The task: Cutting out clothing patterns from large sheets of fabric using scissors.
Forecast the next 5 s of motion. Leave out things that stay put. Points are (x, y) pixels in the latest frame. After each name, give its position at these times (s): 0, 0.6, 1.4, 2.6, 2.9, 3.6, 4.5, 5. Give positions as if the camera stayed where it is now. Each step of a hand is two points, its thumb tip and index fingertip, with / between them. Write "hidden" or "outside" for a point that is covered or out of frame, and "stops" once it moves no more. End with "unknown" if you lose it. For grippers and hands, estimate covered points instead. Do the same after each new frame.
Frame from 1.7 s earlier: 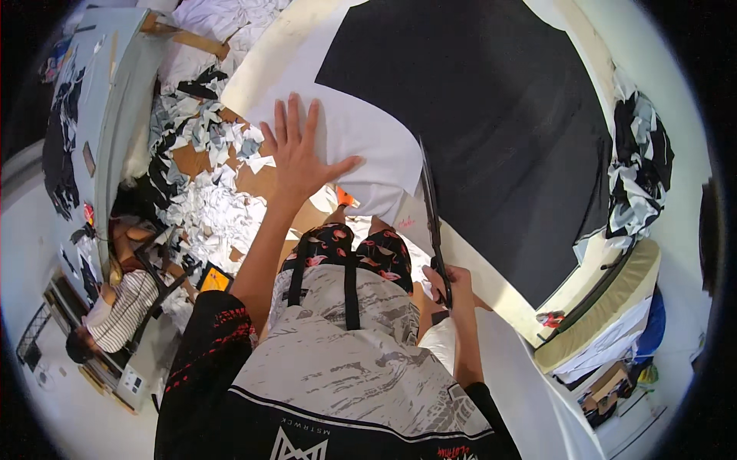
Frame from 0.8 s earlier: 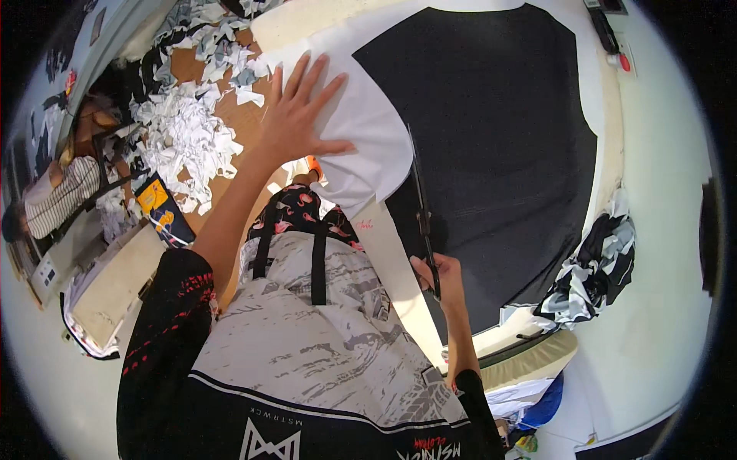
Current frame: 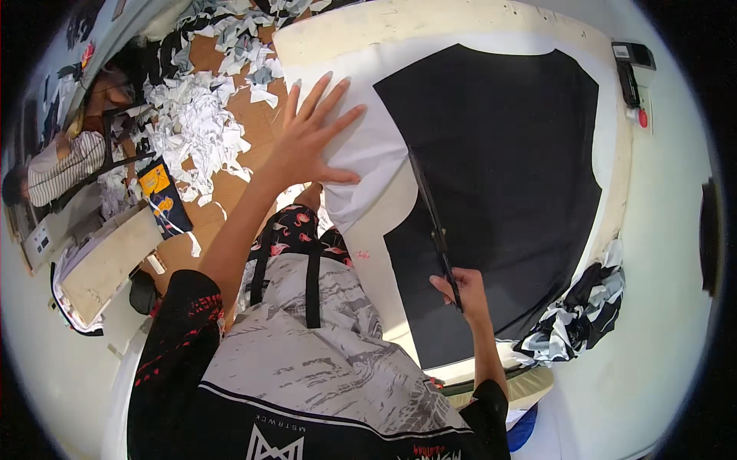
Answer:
large black tailor scissors: (439, 235) (437, 209) (432, 179) (505, 331) (499, 373) (356, 300) (373, 268) (377, 268)
black shirt panel fabric with white margins: (489, 184) (494, 180) (501, 179) (496, 208) (496, 243) (484, 275) stops
left hand: (356, 178)/(364, 108) (355, 175)/(366, 110) (349, 178)/(371, 112) (344, 118)/(364, 92) (369, 174)/(398, 168) (399, 162)/(415, 154) (403, 221)/(440, 209) (406, 221)/(440, 208)
right hand: (429, 278)/(444, 289) (430, 254)/(448, 267) (430, 225)/(447, 243) (474, 328)/(477, 340) (487, 358)/(481, 368) (322, 322)/(326, 330) (342, 292)/(331, 295) (347, 289)/(336, 300)

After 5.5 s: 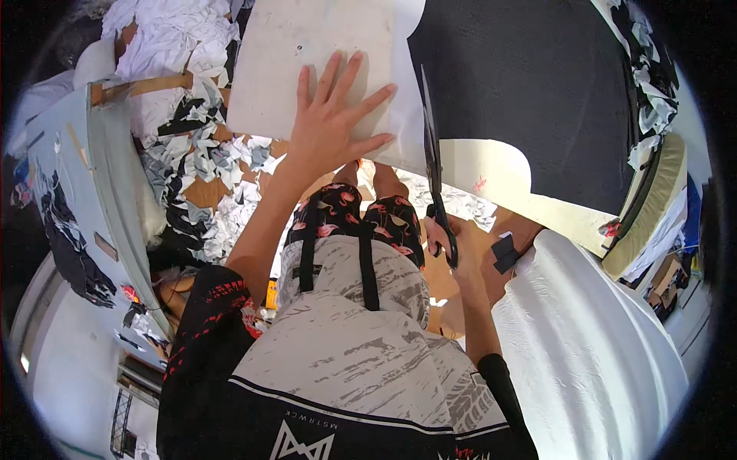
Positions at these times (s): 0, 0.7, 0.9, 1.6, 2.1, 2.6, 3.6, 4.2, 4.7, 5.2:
large black tailor scissors: (434, 172) (431, 184) (436, 171) (438, 161) (431, 193) (470, 297) (451, 238) (462, 219) (465, 219) (469, 222)
black shirt panel fabric with white margins: (530, 86) (530, 86) (530, 86) (530, 86) (530, 86) (512, 60) (525, 92) stops
right hand: (427, 220)/(430, 238) (418, 233)/(428, 250) (423, 225)/(429, 243) (422, 203)/(430, 227) (429, 279)/(434, 290) (443, 331)/(438, 340) (436, 286)/(433, 297) (444, 256)/(441, 272) (448, 257)/(450, 275) (456, 268)/(459, 281)

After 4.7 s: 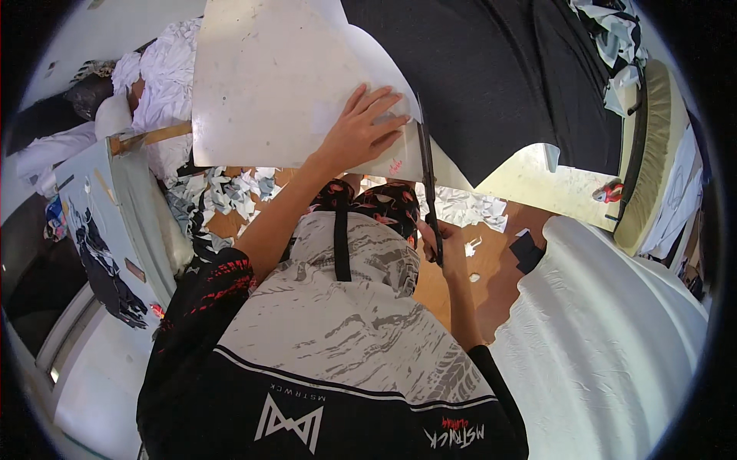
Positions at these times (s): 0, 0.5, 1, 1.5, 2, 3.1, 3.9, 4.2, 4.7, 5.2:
large black tailor scissors: (428, 182) (429, 181) (415, 155) (418, 150) (422, 156) (408, 121) (407, 95) (412, 80) (413, 67) (393, 100)
black shirt panel fabric with white margins: (489, 75) (489, 75) (489, 75) (489, 75) (489, 75) (489, 75) (489, 75) (489, 75) (489, 75) (486, 58)
left hand: (397, 134)/(406, 121) (392, 112)/(374, 76) (375, 110)/(345, 64) (377, 113)/(345, 63) (377, 116)/(342, 64) (375, 112)/(340, 65) (371, 115)/(335, 66) (366, 117)/(330, 67) (362, 118)/(326, 67) (310, 21)/outside
right hand: (418, 221)/(427, 241) (425, 228)/(436, 245) (416, 199)/(428, 220) (425, 199)/(438, 216) (423, 202)/(440, 218) (417, 165)/(436, 182) (422, 137)/(448, 150) (435, 117)/(462, 122) (440, 103)/(473, 107) (403, 145)/(422, 167)

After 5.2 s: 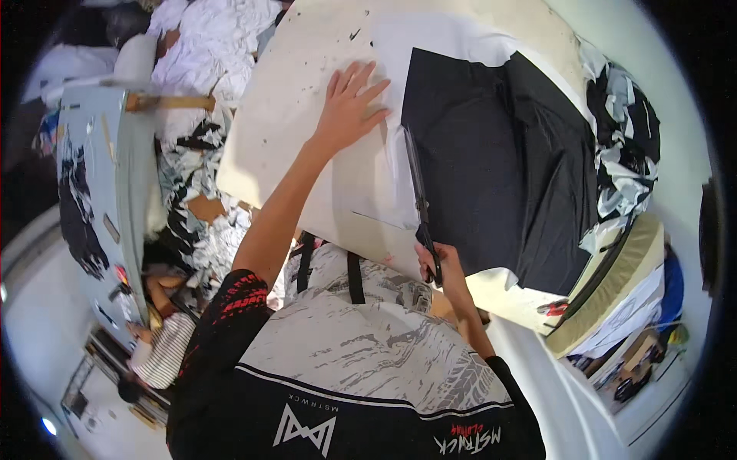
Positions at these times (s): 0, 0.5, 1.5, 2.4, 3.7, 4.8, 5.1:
large black tailor scissors: (420, 207) (431, 204) (437, 200) (444, 179) (470, 120) (519, 269) (521, 259)
black shirt panel fabric with white margins: (501, 167) (517, 185) (528, 189) (528, 189) (528, 189) (528, 241) (530, 241)
left hand: (386, 110)/(387, 83) (431, 136)/(434, 97) (438, 147)/(440, 107) (439, 153)/(445, 110) (435, 153)/(442, 111) (447, 261)/(447, 235) (498, 224)/(520, 207)
right hand: (416, 246)/(422, 265) (411, 238)/(412, 254) (420, 230)/(421, 251) (426, 205)/(427, 229) (456, 139)/(455, 169) (494, 271)/(486, 282) (489, 269)/(486, 279)

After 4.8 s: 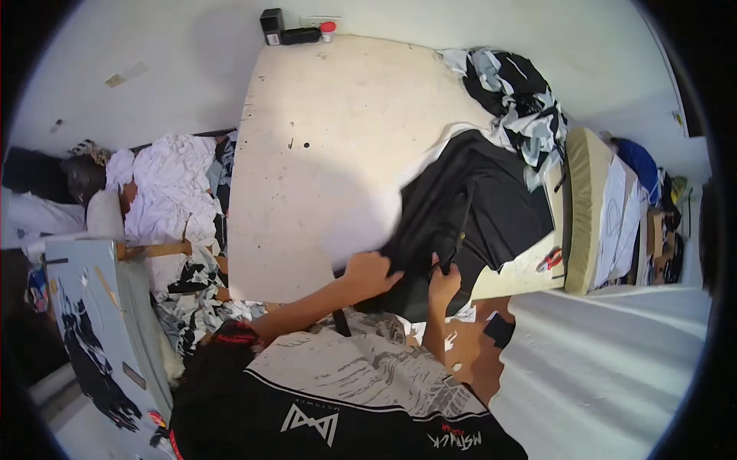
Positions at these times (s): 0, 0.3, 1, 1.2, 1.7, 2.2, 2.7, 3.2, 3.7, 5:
large black tailor scissors: (458, 239) (455, 231) (500, 179) (501, 195) (480, 192) (477, 238) (466, 330) (463, 319) (460, 313) (458, 303)
black shirt panel fabric with white margins: (461, 219) (465, 218) (386, 186) (405, 161) (398, 137) (410, 152) (438, 207) stops
left hand: (392, 267)/(382, 249) (414, 217)/(422, 194) (372, 116)/(356, 92) (358, 121)/(341, 97) (352, 90)/(336, 67) (359, 124)/(342, 102) (433, 279)/(422, 250) (438, 288)/(428, 257) stops
right hand: (437, 253)/(441, 269) (432, 255)/(440, 267) (490, 202)/(500, 210) (484, 215)/(491, 226) (466, 210)/(478, 214) (479, 273)/(472, 264) (472, 361)/(474, 365) (470, 347)/(470, 354) (461, 342)/(463, 348) (459, 326)/(468, 337)

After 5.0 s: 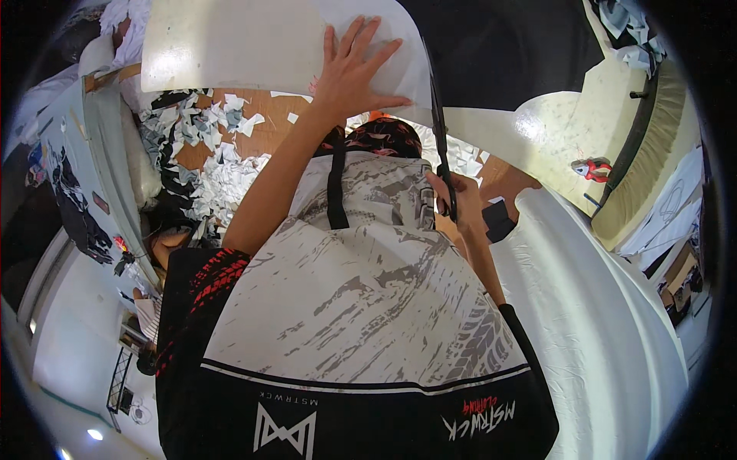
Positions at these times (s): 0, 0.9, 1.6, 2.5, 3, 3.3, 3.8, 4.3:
large black tailor scissors: (440, 136) (451, 115) (431, 63) (424, 60) (433, 52) (441, 43) (425, 16) outside
left hand: (408, 102)/(403, 46) (409, 104)/(404, 47) (388, 54)/(349, 9) (384, 64)/(333, 13) (373, 70)/(323, 18) (367, 70)/(315, 21) unknown
right hand: (428, 172)/(437, 195) (443, 160)/(455, 180) (438, 106)/(458, 123) (444, 104)/(461, 123) (457, 91)/(484, 103) (473, 80)/(501, 89) (464, 48)/(494, 50) (451, 5)/(481, 0)

